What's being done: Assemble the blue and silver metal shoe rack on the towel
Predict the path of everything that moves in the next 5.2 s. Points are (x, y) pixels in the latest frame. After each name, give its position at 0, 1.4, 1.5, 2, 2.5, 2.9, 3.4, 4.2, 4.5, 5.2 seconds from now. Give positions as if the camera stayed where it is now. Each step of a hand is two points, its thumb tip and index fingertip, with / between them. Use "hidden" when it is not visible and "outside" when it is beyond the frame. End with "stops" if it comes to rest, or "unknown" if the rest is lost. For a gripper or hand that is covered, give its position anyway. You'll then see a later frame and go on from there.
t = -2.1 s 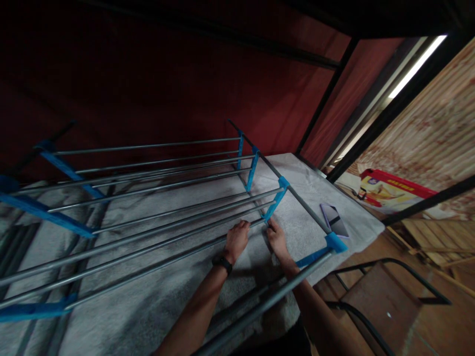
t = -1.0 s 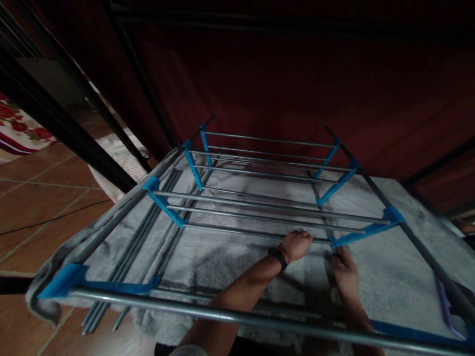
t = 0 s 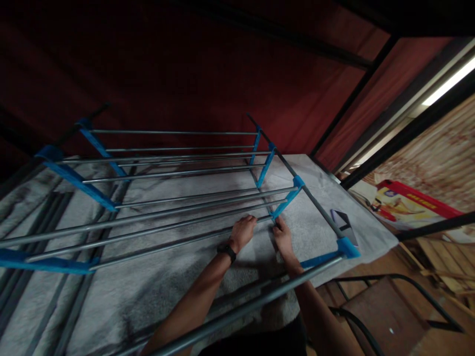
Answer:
blue and silver shoe rack frame: (189, 211) (188, 211) (188, 211) (188, 210) (191, 209) (204, 204) (204, 201) (192, 204) (185, 203) (196, 198)
thin silver metal rod: (189, 239) (189, 240) (189, 240) (189, 240) (193, 240) (202, 238) (202, 238) (195, 239) (193, 240) (195, 235)
left hand: (254, 224)/(257, 224) (254, 224)/(258, 223) (254, 224)/(258, 224) (254, 224)/(258, 224) (256, 226)/(258, 226) (254, 227)/(257, 225) (238, 233)/(239, 232) (236, 234)/(240, 232) (236, 232)/(238, 231) (246, 248)/(254, 248)
right hand: (274, 229)/(273, 215) (272, 227)/(273, 215) (272, 227)/(273, 215) (272, 228)/(273, 214) (273, 228)/(274, 216) (274, 229)/(275, 218) (273, 228)/(272, 220) (273, 229)/(271, 217) (272, 228)/(272, 215) (282, 270)/(275, 256)

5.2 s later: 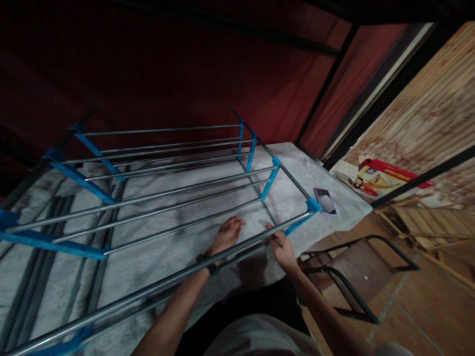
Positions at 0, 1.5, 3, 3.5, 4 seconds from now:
left hand: (239, 226)/(247, 226) (264, 225)/(263, 228) unknown
right hand: (271, 239)/(265, 230) (299, 249)/(290, 241) stops

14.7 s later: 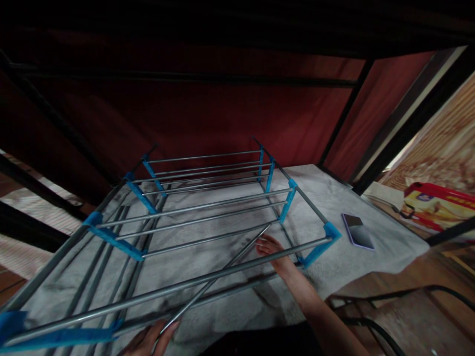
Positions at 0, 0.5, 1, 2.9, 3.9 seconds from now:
thin silver metal rod: (208, 286) (208, 254) (209, 258) (206, 236) (212, 231)

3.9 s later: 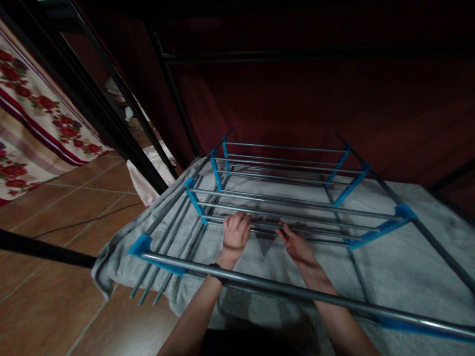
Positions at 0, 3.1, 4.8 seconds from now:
left hand: (248, 225)/(250, 220) (300, 233)/(306, 229) (133, 294)/(139, 294)
right hand: (284, 226)/(286, 224) (362, 245)/(366, 243) (217, 221)/(213, 221)

